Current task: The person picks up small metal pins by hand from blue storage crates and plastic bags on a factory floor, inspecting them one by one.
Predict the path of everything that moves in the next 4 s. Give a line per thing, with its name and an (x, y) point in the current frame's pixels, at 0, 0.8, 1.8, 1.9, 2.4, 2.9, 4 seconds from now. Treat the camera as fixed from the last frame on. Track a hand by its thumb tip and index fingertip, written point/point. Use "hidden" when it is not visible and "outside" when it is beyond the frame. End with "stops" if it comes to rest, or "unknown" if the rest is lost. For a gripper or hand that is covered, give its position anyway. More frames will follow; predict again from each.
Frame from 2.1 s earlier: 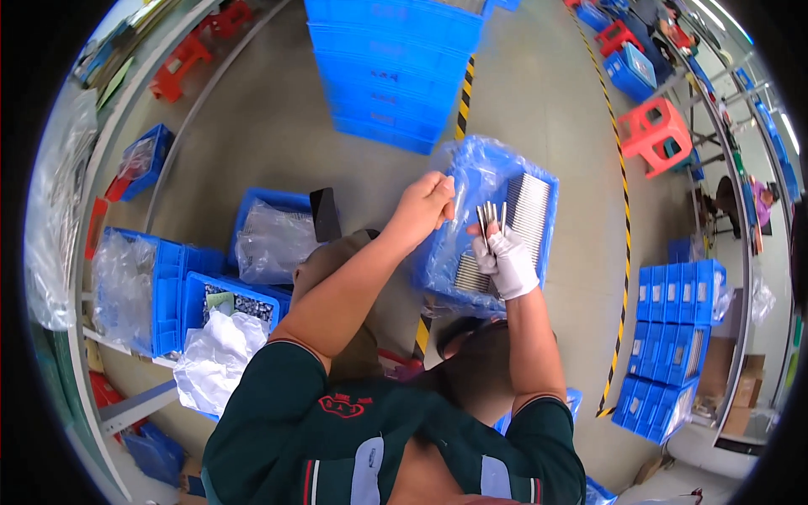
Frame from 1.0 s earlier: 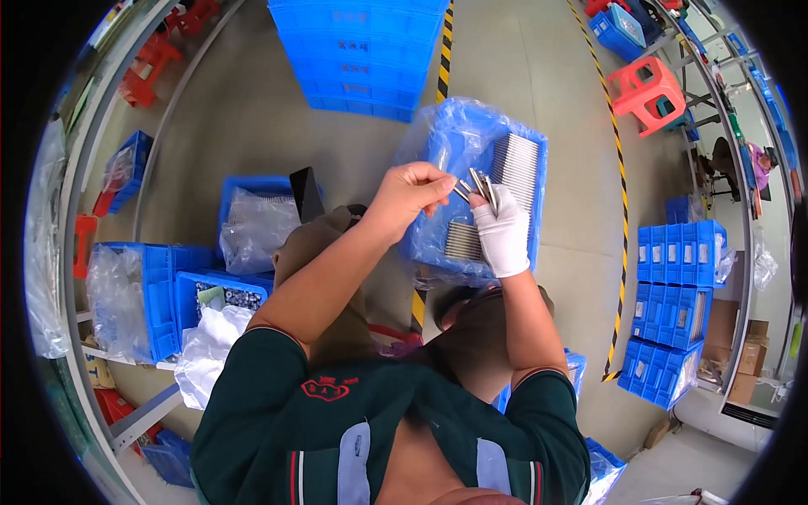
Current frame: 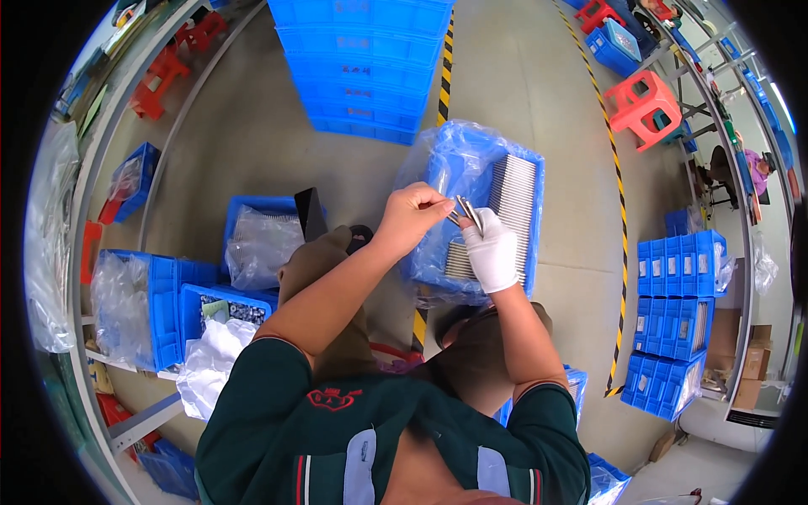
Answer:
bunch of silver metal pins: (467, 215) (464, 222) (460, 225) (458, 227) (455, 233) (444, 241) (468, 207)
left hand: (450, 204)/(447, 207) (446, 200)/(446, 204) (448, 208)/(444, 210) (443, 192)/(441, 198) (450, 214)/(452, 217) (443, 211)/(445, 213) (435, 170)/(443, 184)
right hand: (464, 220)/(470, 219) (461, 221)/(459, 229) (454, 220)/(452, 235) (455, 223)/(453, 238) (448, 227)/(447, 243) (443, 235)/(442, 253) (456, 200)/(459, 203)

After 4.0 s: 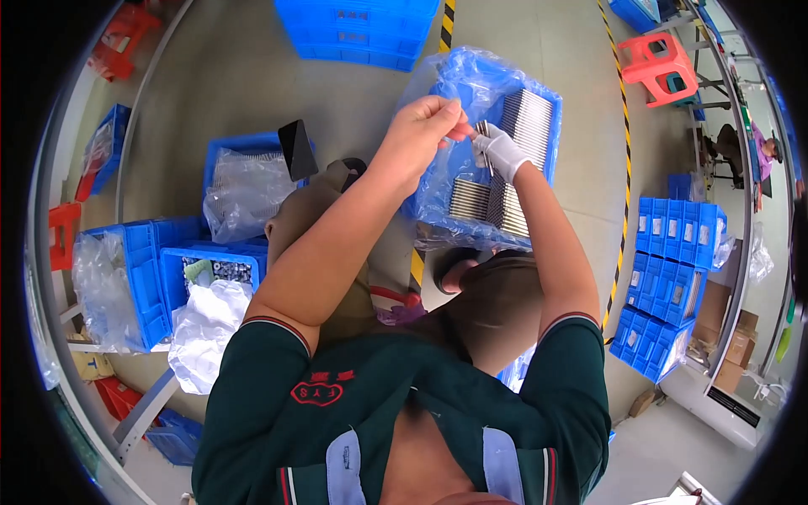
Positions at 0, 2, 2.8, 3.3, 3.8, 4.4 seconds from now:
bunch of silver metal pins: (481, 143) (472, 167) hidden hidden hidden hidden
left hand: (457, 100)/(465, 117) (448, 98)/(456, 118) (434, 100)/(442, 118) (380, 260)/(427, 248) outside (571, 499)/(557, 502)
right hand: (468, 134)/(471, 138) (480, 163)/(478, 163) (461, 164)/(463, 161) (509, 128)/(512, 127) (538, 162)/(540, 158) (562, 365)/(562, 366)

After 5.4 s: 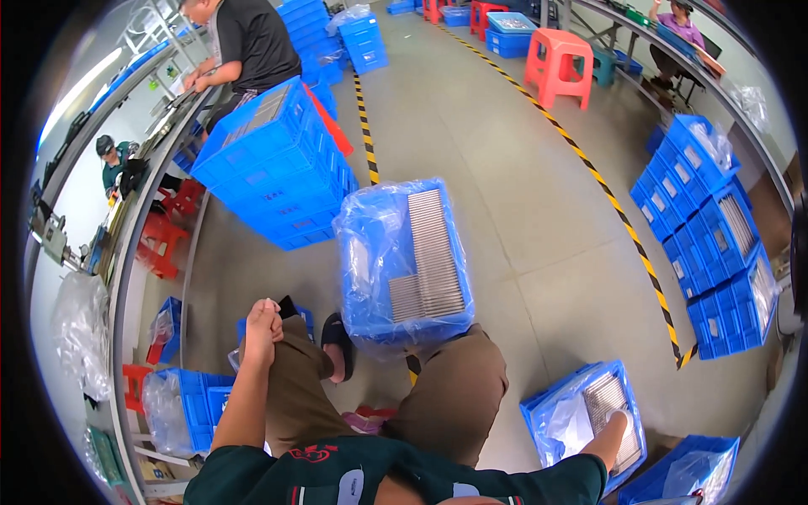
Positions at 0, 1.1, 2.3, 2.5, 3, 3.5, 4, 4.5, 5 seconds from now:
bunch of silver metal pins: hidden hidden (353, 253) (351, 253) (347, 259) (343, 261) (337, 273) (335, 272) (340, 277)
left hand: (268, 299)/(275, 309) (278, 306)/(285, 316) (320, 251)/(327, 260) (322, 255)/(327, 262) (311, 252)/(319, 259) (325, 262)/(328, 265) (317, 261)/(324, 265) (309, 257)/(315, 259) (325, 266)/(327, 270)
right hand: (578, 346)/(584, 345) (616, 419)/(620, 418) (348, 258)/(350, 258) (349, 260)/(351, 261) (344, 265)/(349, 263) (339, 267)/(348, 266) (334, 273)/(338, 277) (328, 267)/(334, 275) (332, 273)/(342, 285)

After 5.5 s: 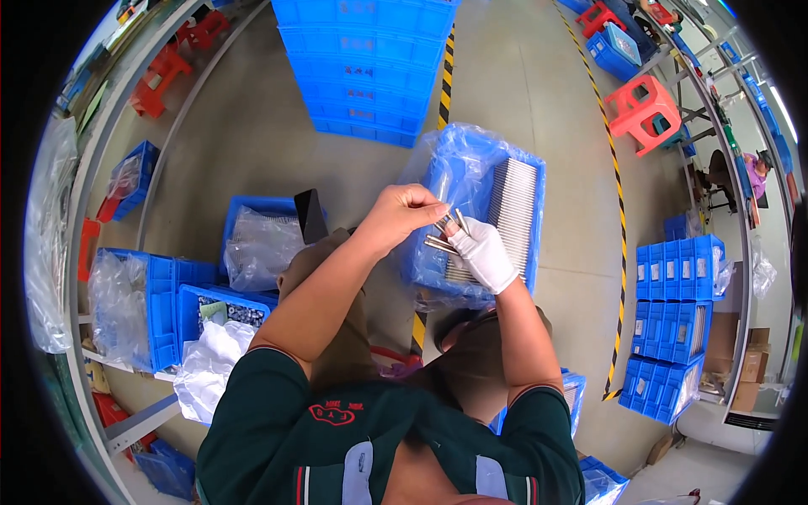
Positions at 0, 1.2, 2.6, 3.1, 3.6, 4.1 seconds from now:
bunch of silver metal pins: (449, 232) (449, 229) (429, 217) (479, 203) stops
left hand: (445, 208)/(442, 214) (445, 204)/(444, 208) (426, 175)/(427, 178) (436, 181)/(443, 196) (444, 193)/(443, 203) (453, 204)/(451, 212)
right hand: (446, 225)/(447, 242) (445, 233)/(444, 245) (424, 234)/(421, 242) (478, 204)/(472, 214) (469, 212)/(470, 217) (470, 210)/(471, 210)

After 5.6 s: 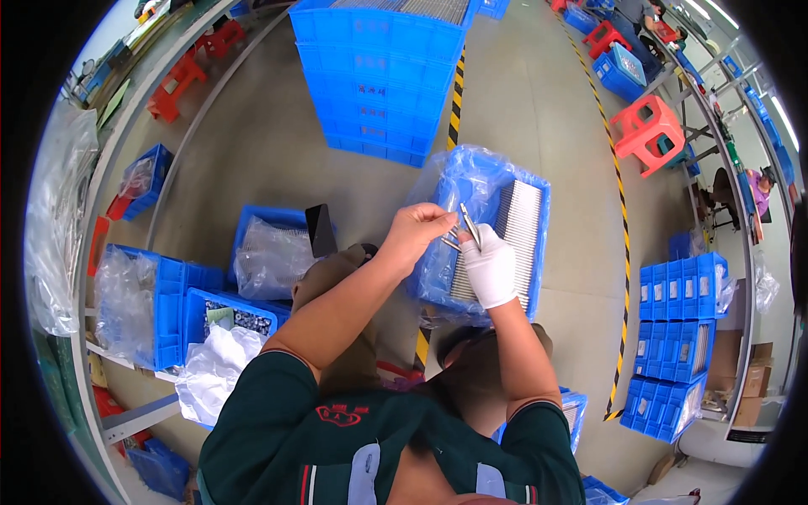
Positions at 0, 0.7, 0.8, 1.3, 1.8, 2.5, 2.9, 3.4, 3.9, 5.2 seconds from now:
bunch of silver metal pins: (463, 231) (465, 241) (465, 240) (462, 245) (453, 241) (469, 251) (466, 249) (464, 255) (449, 262) (472, 241)
left hand: (452, 213)/(455, 219) (446, 213)/(447, 217) (447, 212)/(448, 216) (447, 214)/(448, 219) (446, 209)/(447, 212) (457, 231)/(454, 229) (457, 221)/(454, 222) (463, 228)/(461, 228) (466, 227)/(466, 234) (437, 192)/(445, 207)
right hand: (462, 235)/(472, 241) (466, 236)/(463, 252) (467, 234)/(465, 252) (463, 240)/(462, 257) (455, 237)/(454, 258) (464, 242)/(467, 260) (464, 239)/(468, 259) (461, 245)/(465, 262) (443, 271)/(443, 270) (482, 239)/(481, 240)

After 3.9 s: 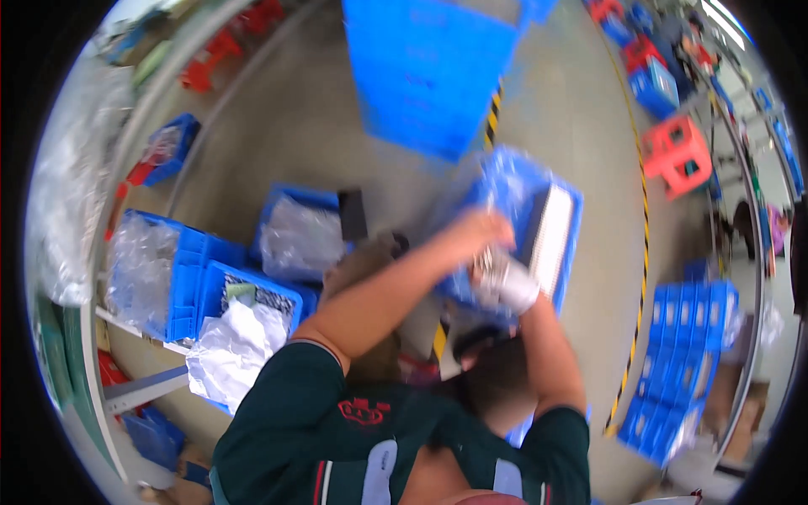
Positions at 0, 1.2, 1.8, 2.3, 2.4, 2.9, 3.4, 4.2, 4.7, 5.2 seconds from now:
bunch of silver metal pins: (485, 263) (501, 244) (502, 244) (502, 239) (501, 240) (497, 237) hidden hidden hidden hidden
left hand: (508, 232)/(507, 238) (487, 194)/(492, 210) (486, 194)/(490, 210) (481, 193)/(483, 208) (482, 192)/(484, 207) (481, 192)/(484, 208) (476, 195)/(479, 208) (473, 193)/(477, 207) (465, 198)/(470, 211) (470, 189)/(471, 202)
right hand: (478, 271)/(478, 270) (511, 244)/(510, 244) (511, 241)/(509, 243) (511, 234)/(509, 236) (508, 237)/(507, 237) (488, 240)/(497, 237) (495, 237)/(500, 234) (487, 240)/(507, 232) (477, 215)/(483, 207) (501, 219)/(501, 210)

